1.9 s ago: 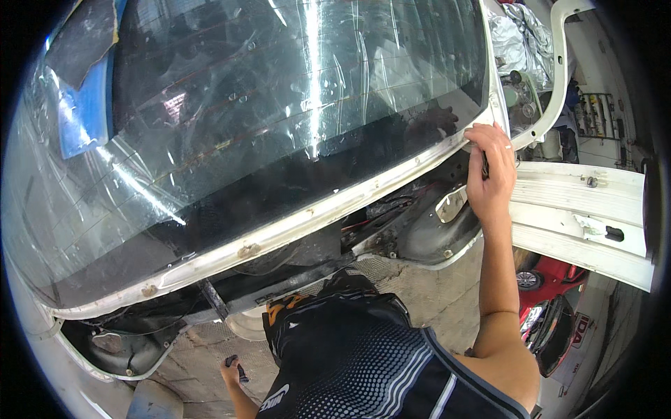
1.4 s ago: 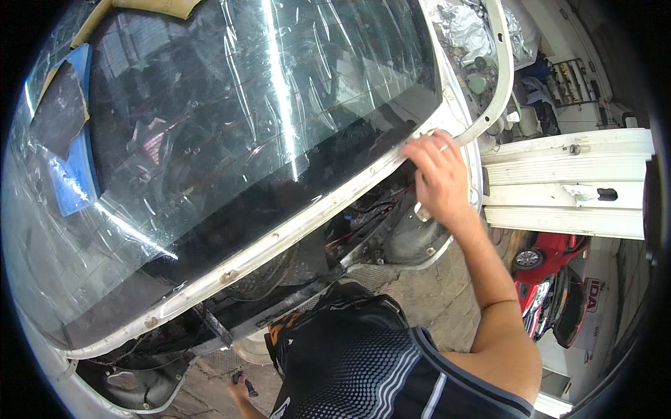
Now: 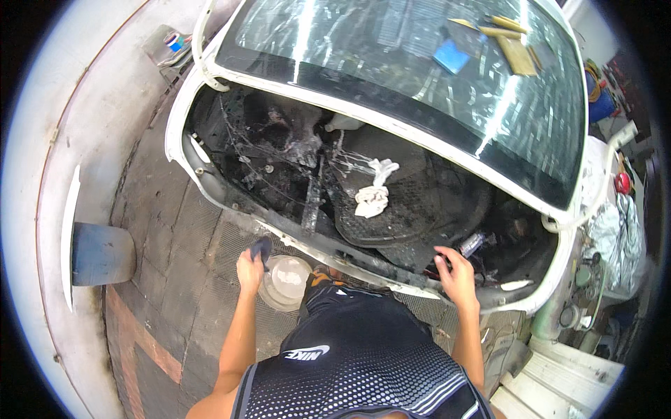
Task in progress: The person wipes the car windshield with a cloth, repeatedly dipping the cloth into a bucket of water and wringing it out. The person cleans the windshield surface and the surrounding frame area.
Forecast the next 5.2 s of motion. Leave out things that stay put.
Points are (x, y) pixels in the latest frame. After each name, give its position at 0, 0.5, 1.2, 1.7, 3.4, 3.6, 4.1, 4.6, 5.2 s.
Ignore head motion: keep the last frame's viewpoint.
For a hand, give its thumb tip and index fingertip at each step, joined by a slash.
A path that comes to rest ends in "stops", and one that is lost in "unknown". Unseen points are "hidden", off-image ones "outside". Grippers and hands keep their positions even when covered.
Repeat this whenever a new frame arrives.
dark blue-grey cloth: (261, 249) (366, 155) (346, 103) (296, 91) (388, 244) (396, 242) (434, 262) (439, 284) (448, 290)
black sandpaper block: (448, 264) (454, 303) (480, 318) (473, 279) (408, 207) (382, 193) (383, 125) (368, 114) (349, 102)
left hand: (259, 254)/(254, 249) (362, 168)/(362, 152) (359, 132)/(359, 111) (338, 116)/(327, 101) (403, 208)/(404, 196) (372, 191)/(371, 182) (371, 130)/(384, 122) (379, 124)/(393, 121) (355, 95)/(350, 75)
right hand: (440, 259)/(440, 249) (448, 297)/(448, 289) (477, 311)/(476, 303) (463, 268)/(460, 260) (389, 236)/(399, 210) (404, 227)/(399, 215) (449, 254)/(447, 244) (454, 278)/(453, 268) (465, 284)/(463, 277)

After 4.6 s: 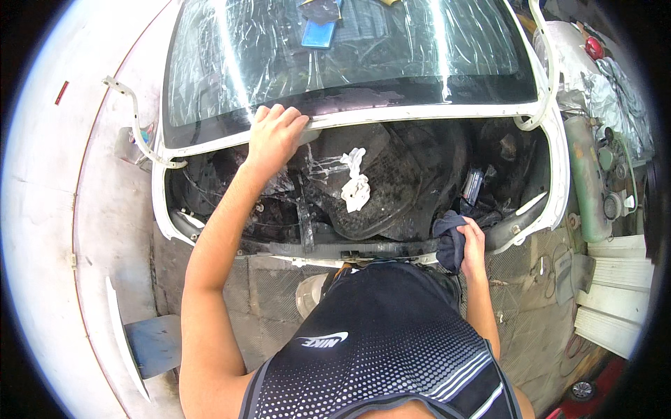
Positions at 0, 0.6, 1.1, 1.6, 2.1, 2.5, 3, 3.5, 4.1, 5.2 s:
dark blue-grey cloth: (449, 240) (459, 241) (372, 214) (364, 223) (439, 255) (362, 212) (344, 256) (224, 243) (160, 185) (156, 193)
black sandpaper block: (279, 128) (261, 127) (339, 190) (196, 164) (242, 178) (299, 195) (307, 230) (288, 163) (188, 147) (190, 146)
left hand: (297, 129)/(305, 119) (261, 119)/(250, 106) (343, 183)/(336, 173) (183, 163)/(178, 162) (183, 151)/(180, 153) (306, 182)/(300, 181) (339, 243)/(321, 230) (207, 241)/(205, 234) (167, 181)/(158, 189) (159, 189)/(151, 194)
right hand: (460, 227)/(456, 217) (472, 228)/(468, 222) (359, 186)/(355, 181) (347, 197)/(344, 197) (438, 227)/(434, 229) (343, 212)/(342, 184) (303, 233)/(300, 226) (278, 176)/(283, 160) (193, 142)/(186, 143) (193, 143)/(191, 143)

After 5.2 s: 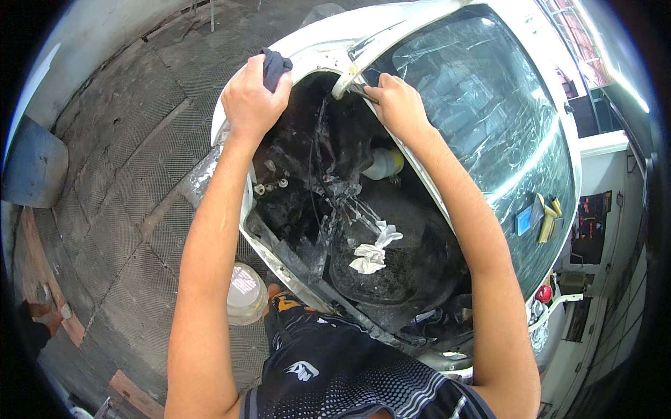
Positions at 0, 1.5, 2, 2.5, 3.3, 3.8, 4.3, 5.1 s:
dark blue-grey cloth: (274, 68) (270, 68) (266, 68) (248, 63) (235, 54) (279, 156) (420, 326) (438, 331)
black sandpaper block: (365, 93) (357, 92) (381, 123) (457, 242) (475, 277) (498, 322) (437, 307) (439, 312)
left hand: (286, 71)/(266, 58) (281, 71)/(261, 56) (277, 71)/(258, 55) (264, 64)/(243, 50) (252, 58)/(229, 45) (288, 137)/(290, 112) (431, 315)/(426, 304) (442, 317)/(441, 309)
right hand: (376, 100)/(369, 92) (370, 112)/(373, 105) (392, 138)/(392, 123) (461, 255)/(461, 232) (477, 288)/(477, 271) (490, 325)/(491, 318) (434, 316)/(431, 306) (444, 317)/(443, 310)

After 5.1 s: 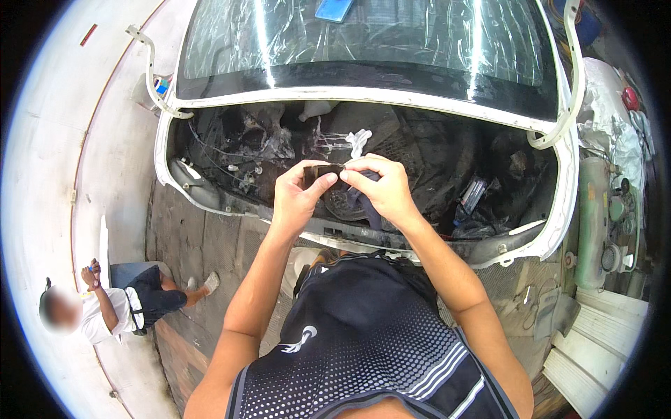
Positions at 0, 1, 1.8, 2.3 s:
dark blue-grey cloth: (367, 197) (435, 262) (432, 251) (431, 271)
black sandpaper block: (324, 174) (325, 100) (397, 92) (288, 92)
left hand: (334, 176)/(332, 169) (314, 98)/(329, 87) (385, 98)/(398, 91) (276, 98)/(290, 86)
right hand: (344, 175)/(346, 168) (456, 243)/(454, 239) (443, 235)/(443, 229) (437, 255)/(440, 249)

